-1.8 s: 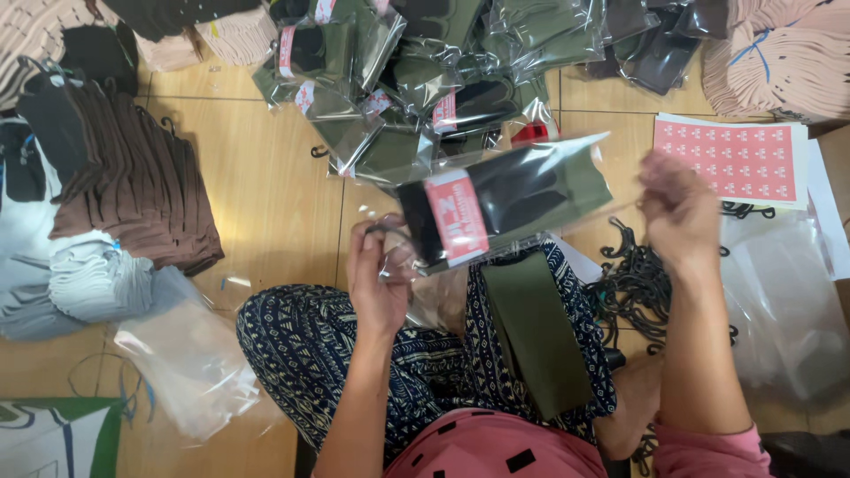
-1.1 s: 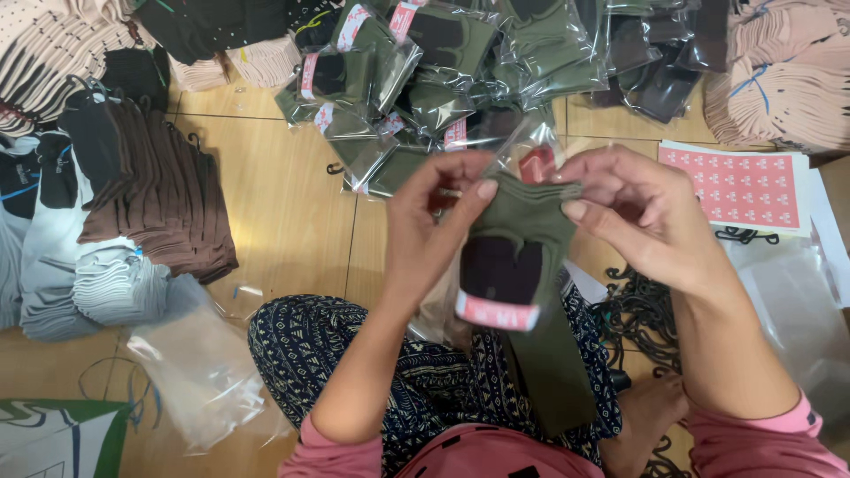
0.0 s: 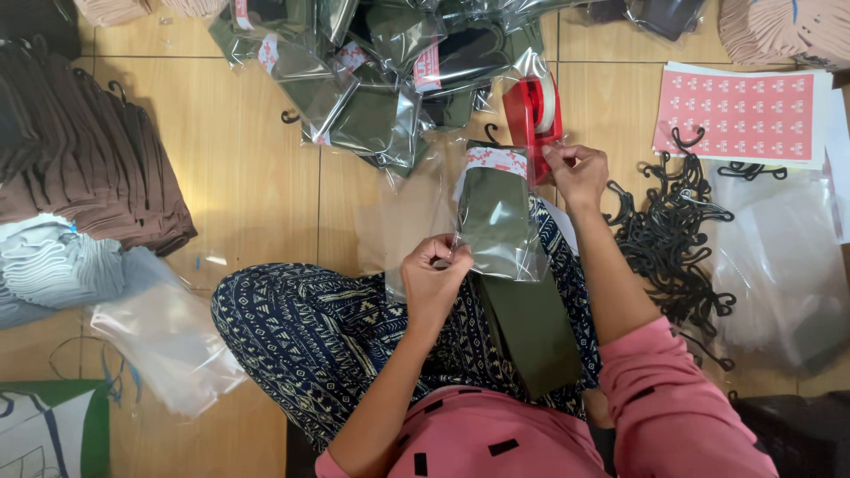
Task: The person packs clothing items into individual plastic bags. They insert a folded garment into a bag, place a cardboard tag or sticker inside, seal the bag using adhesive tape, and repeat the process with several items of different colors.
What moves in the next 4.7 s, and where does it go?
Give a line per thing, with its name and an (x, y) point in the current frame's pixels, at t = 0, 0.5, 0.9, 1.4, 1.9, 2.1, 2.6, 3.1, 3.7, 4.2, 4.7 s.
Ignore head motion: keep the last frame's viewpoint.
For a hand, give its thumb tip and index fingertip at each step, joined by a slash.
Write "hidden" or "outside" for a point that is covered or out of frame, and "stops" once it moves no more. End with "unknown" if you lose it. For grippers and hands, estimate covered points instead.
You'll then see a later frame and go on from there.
bagged olive socks with pink label: (497, 212) (508, 215) (502, 222) outside hidden hidden hidden hidden hidden hidden hidden
olive and black sock pair: (531, 335) (531, 335) (531, 335) (522, 317) (523, 304) (521, 301) (526, 311) (529, 314) (533, 310) (546, 303) (542, 308)
pink and white paper label: hidden hidden hidden hidden (569, 215) (568, 220) (517, 224) (517, 259) (524, 254) (530, 254) (514, 262)
left hand: (467, 250)/(457, 266) (479, 245)/(468, 253) (469, 236)/(465, 249) (472, 248)/(460, 209) (499, 239)/(485, 219) (494, 235)/(484, 218) (496, 250)/(502, 230) (495, 262)/(498, 247) (509, 244)/(501, 244) stops
right hand: (547, 149)/(553, 156) (547, 208)/(553, 218) (525, 225)/(534, 204) outside (563, 219)/(567, 212) (575, 215)/(568, 203) (562, 227)/(554, 213) (548, 260)/(541, 245) (533, 242)/(524, 233) (559, 181)/(561, 190) (496, 262)/(523, 261)

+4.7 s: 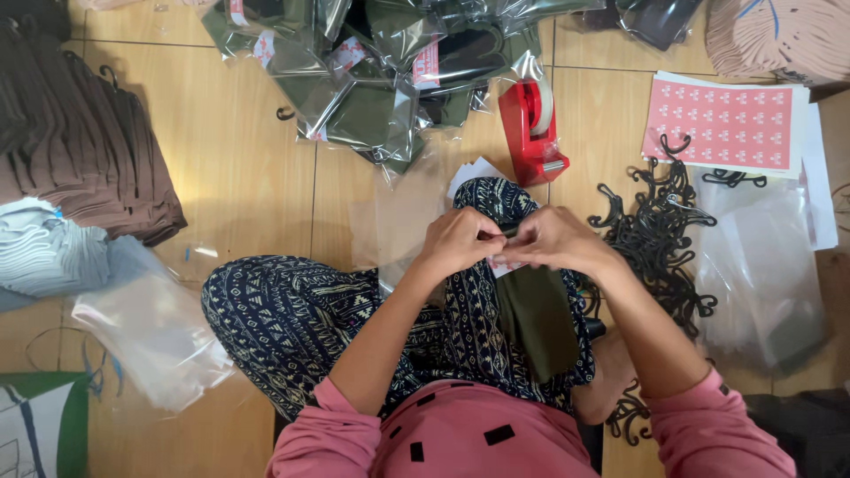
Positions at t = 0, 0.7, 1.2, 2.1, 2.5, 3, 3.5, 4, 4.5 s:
olive and black sock pair: (535, 305) (569, 257) (531, 248) (570, 296) (527, 276) (496, 254) (479, 219) (453, 214) (557, 286)
pink and white paper label: (509, 260) (551, 213) (515, 225) (557, 282) (514, 256) (471, 214) (441, 185) (408, 187) (553, 276)
clear plastic bag: hidden (418, 230) (426, 307) (440, 215) (455, 197) (450, 201) (454, 194) (442, 208) (546, 266)
left hand: (505, 244)/(502, 246) (417, 238)/(432, 230) (417, 275)/(482, 280) (435, 223)/(406, 191) (481, 236)/(468, 192) (483, 227)/(468, 217) (520, 253)/(494, 224) (523, 272)/(502, 247) (532, 316)/(504, 220)
right hand: (492, 260)/(517, 260) (562, 223)/(575, 199) (522, 232)/(540, 149) (569, 279)/(571, 217) (513, 256)/(529, 243) (507, 255)/(517, 268) (536, 278)/(535, 213) (509, 271)/(512, 222) (553, 195)/(553, 189)

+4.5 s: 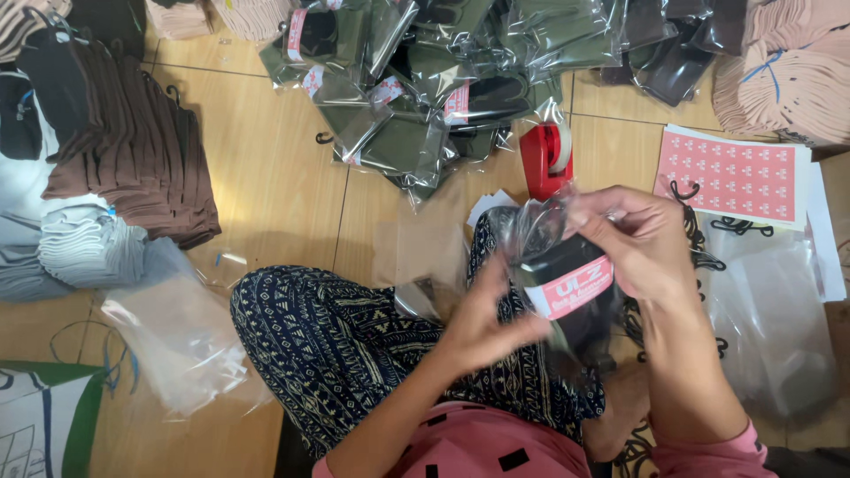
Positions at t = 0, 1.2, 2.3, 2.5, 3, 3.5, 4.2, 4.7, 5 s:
olive and black sock pair: (574, 299) (533, 209) (495, 219) (507, 224) (515, 224) (509, 234) (603, 36) hidden hidden
pink and white paper label: (571, 288) (470, 239) (489, 177) (504, 180) (515, 181) (510, 187) (536, 35) hidden hidden
clear plastic bag: (564, 279) (547, 203) (498, 223) (509, 226) (516, 228) (509, 238) (603, 36) hidden hidden
thick stack of brown socks: (126, 153) (126, 153) (126, 153) (126, 153) (126, 153) (126, 153) (126, 153) (173, 161) (211, 154)
left hand: (552, 322)/(526, 237) (408, 263)/(413, 267) (480, 255)/(470, 266) (486, 263)/(477, 271) (492, 261)/(483, 266) (481, 264)/(473, 270) (389, 309)/(391, 291) (180, 172)/(158, 190) (237, 181)/(219, 206)
right hand: (573, 215)/(573, 210) (618, 202)/(631, 180) (545, 214)/(560, 212) (557, 183)/(565, 187) (559, 226)/(556, 226) (541, 240)/(551, 230) (699, 26)/(676, 29) (267, 199)/(294, 179) (200, 172)/(252, 185)

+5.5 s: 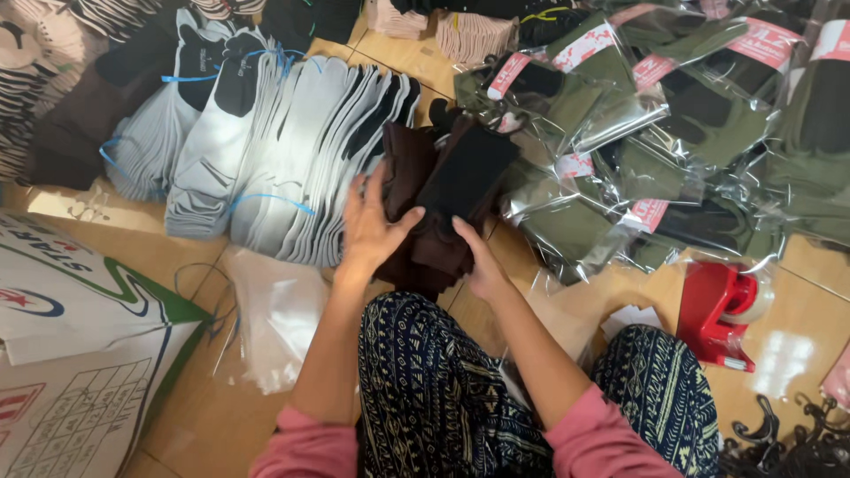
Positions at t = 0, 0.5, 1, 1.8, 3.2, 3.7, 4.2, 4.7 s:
thick stack of brown socks: (449, 199) (514, 266) (525, 288) (755, 422) outside outside stops
small stack of brown and black socks: hidden hidden (449, 243) (517, 286) stops
pink and white paper label: hidden hidden hidden hidden (696, 412) (748, 477) outside outside
small bunch of grey socks with a brown sock: hidden (460, 227) (429, 229) stops
left hand: (422, 206)/(381, 163) (509, 278)/(486, 259) (442, 270)/(426, 240) (569, 339)/(569, 301) outside/(696, 427) outside outside (723, 466)/(706, 474)
right hand: (438, 203)/(453, 209) (515, 281)/(530, 274) (535, 244)/(569, 224) (708, 363)/(793, 343) (698, 403)/(700, 397) outside/(766, 464) outside outside

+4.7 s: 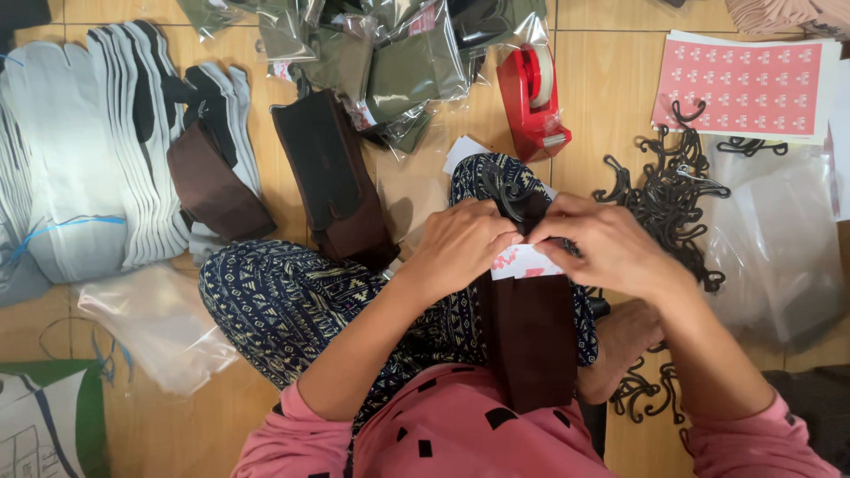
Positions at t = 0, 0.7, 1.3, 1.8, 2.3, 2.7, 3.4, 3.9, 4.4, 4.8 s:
brown and black sock pair: (529, 308) (533, 300) (530, 301) (519, 298) (573, 302) (556, 204) (639, 203) (548, 272) (494, 217) (475, 185)
pink and white paper label: (526, 260) (528, 251) (526, 246) (516, 251) (547, 239) (537, 175) (636, 172) (531, 249) (449, 184) (431, 152)
clear plastic bag: hidden hidden hidden hidden (421, 212) (482, 283) (429, 202) (413, 179) (394, 124) (420, 142)
left hand: (510, 232)/(506, 247) (509, 238)/(496, 249) (508, 228)/(509, 236) (458, 188)/(473, 188) (420, 209)/(421, 189) (449, 283)/(493, 273) (426, 221)/(389, 155) (467, 214)/(416, 138) (424, 164)/(403, 139) (484, 190)/(464, 171)
right hand: (543, 250)/(531, 245) (561, 143)/(562, 152) (572, 194)/(571, 196) (565, 239)/(566, 223) (548, 255)/(559, 235) (538, 203)/(533, 133) (646, 174)/(695, 109) (544, 245)/(558, 151) (524, 234)/(537, 247) (513, 220)/(541, 167)

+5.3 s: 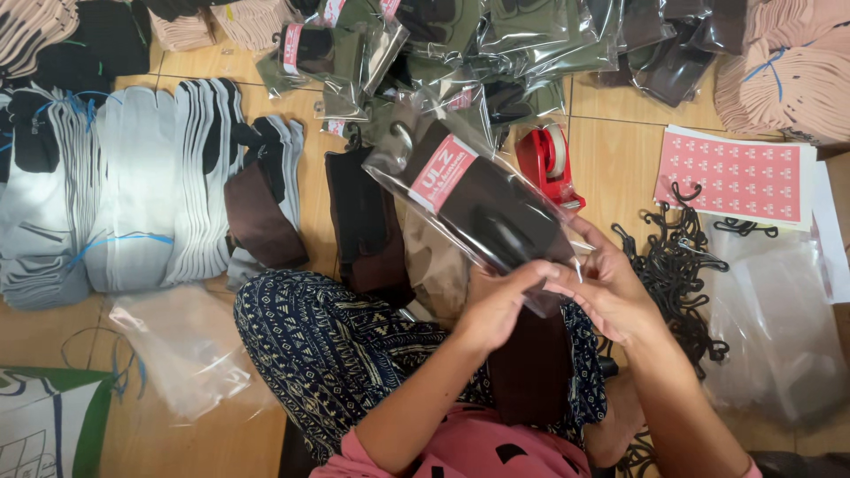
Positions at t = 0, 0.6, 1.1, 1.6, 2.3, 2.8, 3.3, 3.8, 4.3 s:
brown and black sock pair: (485, 212) (633, 285) (572, 258) (571, 187) (523, 261) (518, 242) (518, 232) (523, 235) (525, 242)
pink and white paper label: (442, 173) (624, 270) (537, 244) (485, 227) (507, 203) (510, 193) (520, 184) (522, 186) (523, 191)
clear plastic bag: (475, 202) (625, 278) (568, 258) (583, 177) (521, 266) (518, 248) (520, 241) (525, 241) (526, 249)
left hand: (554, 270)/(538, 254) (587, 303)/(550, 212) (454, 223)/(458, 213) (429, 259)/(433, 253) (502, 299)/(506, 297) (492, 292)/(487, 293) (492, 278)/(481, 289) (501, 275)/(490, 281) (503, 274)/(492, 282)
right hand: (551, 270)/(562, 219) (635, 201)/(644, 194) (642, 192)/(659, 152) (676, 176)/(700, 134) (564, 295)/(564, 290) (562, 296)/(569, 293) (565, 193)/(577, 186) (573, 230)/(574, 231) (545, 244)/(569, 239)

